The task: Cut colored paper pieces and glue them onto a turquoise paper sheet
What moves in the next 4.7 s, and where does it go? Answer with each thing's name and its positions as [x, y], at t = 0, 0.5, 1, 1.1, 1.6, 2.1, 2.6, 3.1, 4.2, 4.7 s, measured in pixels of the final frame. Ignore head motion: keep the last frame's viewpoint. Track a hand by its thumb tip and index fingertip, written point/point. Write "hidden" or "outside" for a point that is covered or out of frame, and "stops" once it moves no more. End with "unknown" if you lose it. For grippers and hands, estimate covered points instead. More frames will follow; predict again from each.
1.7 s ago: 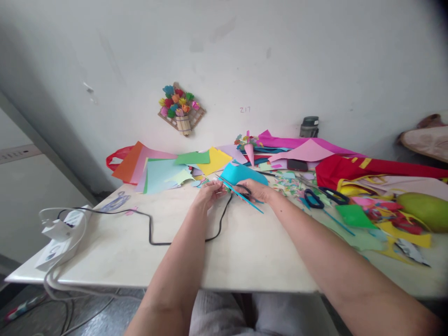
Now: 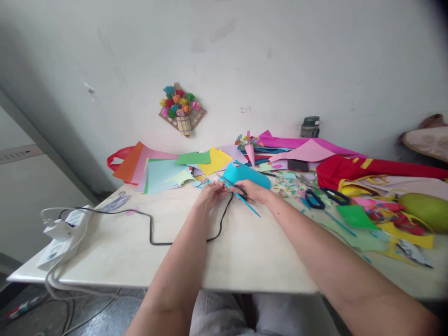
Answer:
turquoise paper sheet: [245, 175] [240, 192] stops
dark-handled scissors: [235, 189] [236, 184] [237, 180] [237, 180] [236, 182] [230, 185] [236, 181] [231, 184] [234, 178] [241, 179]
thin turquoise paper strip: [243, 200] [225, 186] [215, 181] [215, 181] [214, 181] [212, 183] [211, 182] [213, 179] [215, 166] [203, 170]
left hand: [225, 183]/[223, 185] [213, 179]/[213, 179] [205, 175]/[205, 177] [209, 175]/[209, 177] [215, 177]/[213, 180] [208, 177]/[208, 179] [208, 177]/[209, 179] [215, 176]/[216, 180] [230, 179]/[227, 183] [205, 182]/[204, 185]
right hand: [229, 189]/[237, 194] [231, 192]/[232, 188] [232, 191]/[232, 182] [231, 191]/[231, 181] [231, 191]/[229, 179] [231, 193]/[228, 186] [229, 187]/[233, 183] [225, 192]/[227, 183] [229, 187]/[232, 180] [233, 181]/[236, 176]

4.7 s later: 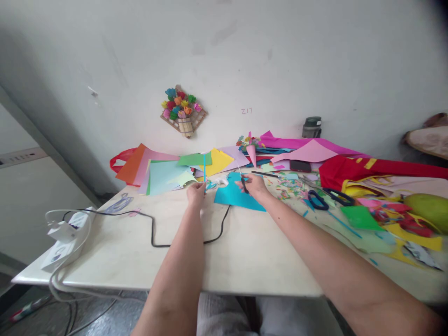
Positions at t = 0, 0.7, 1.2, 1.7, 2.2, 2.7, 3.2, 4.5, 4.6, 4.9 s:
turquoise paper sheet: [240, 193] [240, 193] [240, 193] [240, 193] [245, 189] [241, 184] [241, 175] [251, 174] [249, 171] [251, 165]
dark-handled scissors: [243, 180] [257, 175] [264, 172] [268, 178] [280, 184] stops
thin turquoise paper strip: [205, 171] [206, 184] [208, 180] [210, 178] [210, 177] [209, 178] [210, 175] [209, 185] stops
white glue gun with black cord: [220, 182] [220, 182] [220, 182] [220, 182] [220, 182] [220, 182] [220, 182] [231, 185] [231, 184] [231, 181]
left hand: [207, 183]/[206, 186] [199, 187]/[198, 187] [209, 186]/[207, 187] [223, 190]/[216, 186] [223, 187]/[218, 183] [221, 184]/[217, 182] [226, 186]/[221, 177] [232, 196]/[230, 184] [235, 192]/[231, 181] [242, 193]/[238, 186]

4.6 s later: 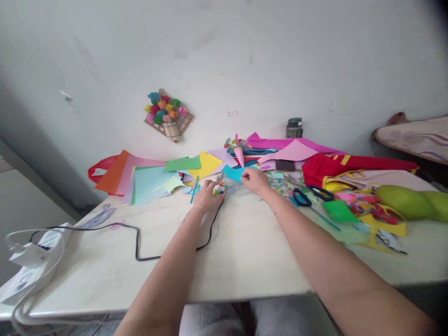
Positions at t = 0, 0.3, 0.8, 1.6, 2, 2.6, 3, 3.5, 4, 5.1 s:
turquoise paper sheet: [236, 174] [238, 168] [238, 169] [242, 182] [242, 180] [242, 185] [240, 187] [241, 182] [237, 182] [230, 184]
white glue gun with black cord: [218, 188] [218, 184] [209, 184] [202, 183] stops
left hand: [224, 195]/[220, 184] [231, 196]/[227, 189] [217, 185]/[220, 184] [207, 189]/[209, 188] [230, 199]/[234, 195] [229, 203]/[227, 206] [223, 203]/[222, 205] [234, 202]/[228, 199] [233, 198]/[235, 200] [239, 198]/[236, 198]
right hand: [243, 178]/[242, 178] [246, 173]/[245, 173] [246, 174]/[246, 174] [239, 197]/[237, 198] [238, 196]/[236, 196] [242, 207]/[241, 204] [247, 204]/[247, 202] [247, 200]/[247, 197] [252, 197]/[250, 195] [246, 198]/[246, 196]

